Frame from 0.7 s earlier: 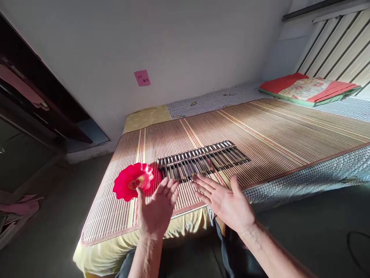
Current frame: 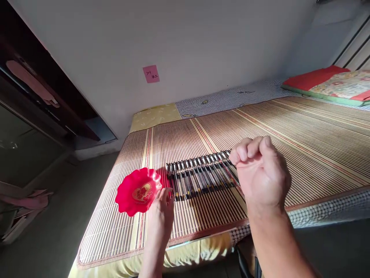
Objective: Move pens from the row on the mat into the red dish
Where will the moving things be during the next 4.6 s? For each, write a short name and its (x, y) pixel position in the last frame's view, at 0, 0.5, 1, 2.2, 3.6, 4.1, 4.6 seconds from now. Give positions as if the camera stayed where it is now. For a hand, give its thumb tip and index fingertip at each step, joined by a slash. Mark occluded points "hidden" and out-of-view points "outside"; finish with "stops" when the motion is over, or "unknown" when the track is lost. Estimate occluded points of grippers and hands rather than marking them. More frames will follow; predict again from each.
clear pen with black grip: (172, 186) (172, 186) (172, 186) (172, 186) (174, 188) (181, 183) (182, 183)
thin pen refill: hidden hidden hidden hidden (181, 180) (198, 158) (204, 154)
left hand: (171, 195)/(172, 192) (168, 199)/(169, 187) (170, 197)/(171, 188) (168, 197)/(166, 188) (180, 190)/(178, 190) (179, 188)/(180, 188) (179, 189)/(180, 188)
right hand: (267, 135)/(253, 160) (266, 135)/(252, 159) (264, 134)/(249, 159) (189, 161)/(194, 172) (170, 182)/(176, 184) (197, 154)/(194, 157) (203, 150)/(198, 152)

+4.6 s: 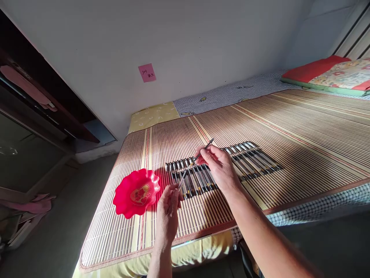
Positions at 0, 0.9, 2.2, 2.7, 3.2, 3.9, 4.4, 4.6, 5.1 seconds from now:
clear pen with black grip: (181, 183) (184, 184) (191, 189) (191, 191) (193, 194) (187, 196) (181, 195) (179, 196) (137, 188)
left hand: (178, 190)/(179, 188) (181, 192)/(183, 190) (191, 194)/(192, 194) (193, 196)/(193, 194) (197, 199)/(194, 198) (192, 196)/(197, 202) (186, 193)/(191, 197) (186, 197)/(190, 202) (141, 192)/(144, 188)
right hand: (200, 149)/(195, 152) (190, 162)/(186, 164) (188, 165)/(190, 170) (187, 168)/(190, 171) (187, 173)/(190, 175) (182, 173)/(185, 177) (178, 173)/(181, 177) (177, 175)/(180, 179) (170, 170)/(167, 165)

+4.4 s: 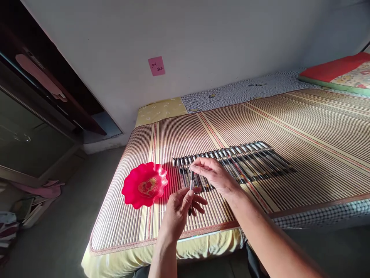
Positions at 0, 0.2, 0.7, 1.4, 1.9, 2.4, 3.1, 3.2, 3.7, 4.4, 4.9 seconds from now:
clear pen with black grip: (191, 189) (189, 190) (146, 180) (147, 180) (170, 181) (187, 176) (169, 177) (154, 174) (148, 184) stops
clear pen cap: hidden hidden (175, 161) (171, 158) (193, 168) (197, 162) (174, 167) (156, 165) (152, 173) stops
left hand: (197, 188)/(201, 192) (197, 191)/(200, 197) (151, 183)/(153, 180) (152, 183)/(156, 181) (173, 185)/(175, 183) (184, 185)/(183, 184) (167, 183)/(167, 186) (153, 184)/(153, 183) (176, 184)/(181, 177) (182, 188)/(184, 178) (179, 190)/(180, 179)
right hand: (189, 167)/(191, 171) (188, 169)/(190, 173) (178, 164)/(175, 160) (175, 159)/(168, 158) (195, 167)/(194, 163) (198, 163)/(199, 159) (189, 170)/(188, 165) (193, 166)/(191, 161) (195, 170)/(191, 169) (197, 169)/(193, 169) (196, 173)/(190, 175)

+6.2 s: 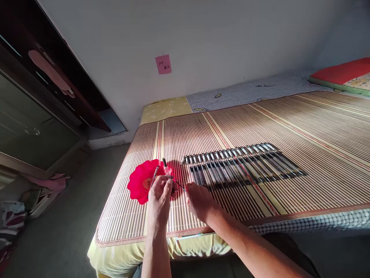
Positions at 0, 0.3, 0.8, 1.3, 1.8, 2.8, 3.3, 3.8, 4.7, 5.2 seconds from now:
clear pen with black grip: (168, 175) (177, 176) (192, 180) (193, 181) (193, 180) (158, 173) (159, 176) (163, 176) (168, 178) (160, 172)
thin pen refill: (181, 186) (195, 172) (222, 149) (218, 150) (219, 150) hidden hidden hidden hidden hidden
left hand: (172, 178)/(172, 180) (179, 181)/(178, 181) (192, 186)/(193, 185) (193, 186)/(192, 185) (191, 185)/(193, 182) (159, 181)/(163, 177) (161, 181)/(166, 180) (168, 184)/(166, 188) (173, 184)/(171, 186) (160, 179)/(161, 180)
right hand: (193, 197)/(186, 196) (196, 180)/(194, 183) (210, 160)/(209, 161) (209, 162)/(208, 163) (210, 163)/(209, 164) (186, 161)/(180, 164) (156, 157)/(152, 161) (161, 155)/(156, 158) (164, 158)/(169, 159) (169, 152)/(168, 155)

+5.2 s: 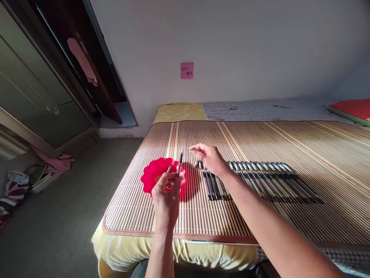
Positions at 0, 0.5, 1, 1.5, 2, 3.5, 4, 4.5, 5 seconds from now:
clear pen with black grip: (179, 169) (180, 168) (187, 171) (203, 176) (209, 179) (163, 174) stops
clear pen with black grip: hidden hidden (209, 185) (209, 185) (209, 185) (209, 185) (204, 181) (199, 182) (202, 179)
clear pen cap: (196, 164) (201, 165) (205, 165) (223, 164) (222, 173) (166, 167) stops
left hand: (180, 176)/(179, 177) (185, 177)/(180, 179) (190, 179)/(187, 180) (202, 183)/(201, 184) (204, 186)/(206, 186) (208, 191)/(210, 183) (205, 189)/(204, 183) (193, 192)/(196, 188) (196, 188)/(196, 187)
right hand: (191, 152)/(189, 155) (191, 163)/(189, 170) (206, 164)/(206, 162) (228, 164)/(226, 164) (224, 171)/(221, 171) (220, 180)/(215, 185) (221, 180)/(223, 187) (220, 179)/(221, 186) (220, 173)/(220, 180)

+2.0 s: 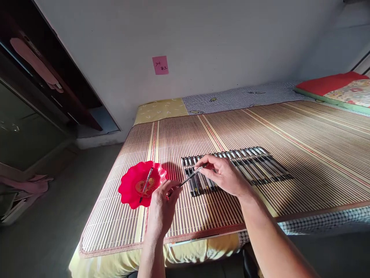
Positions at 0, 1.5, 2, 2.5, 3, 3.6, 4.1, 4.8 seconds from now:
clear pen with black grip: (187, 178) (142, 182) stops
clear pen with black grip: (191, 185) (191, 185) (185, 180) (181, 182) (182, 178) (177, 175) (175, 168) (174, 163)
thin pen refill: hidden hidden hidden hidden (196, 176) (183, 178) (185, 166) (207, 154)
clear pen cap: (198, 170) (144, 173) (144, 173) (144, 173) (144, 173) (144, 173) (144, 173) hidden
left hand: (182, 186)/(184, 186) (190, 189)/(192, 180) (187, 188)/(186, 181) (177, 192)/(180, 188) (178, 188)/(179, 188) (190, 182)/(184, 187) unknown
right hand: (198, 169)/(195, 170) (200, 176)/(197, 182) (202, 176)/(203, 183) (200, 175)/(201, 182) (199, 169)/(200, 176) (183, 178)/(181, 173) (192, 176)/(192, 174) (209, 160)/(208, 162)

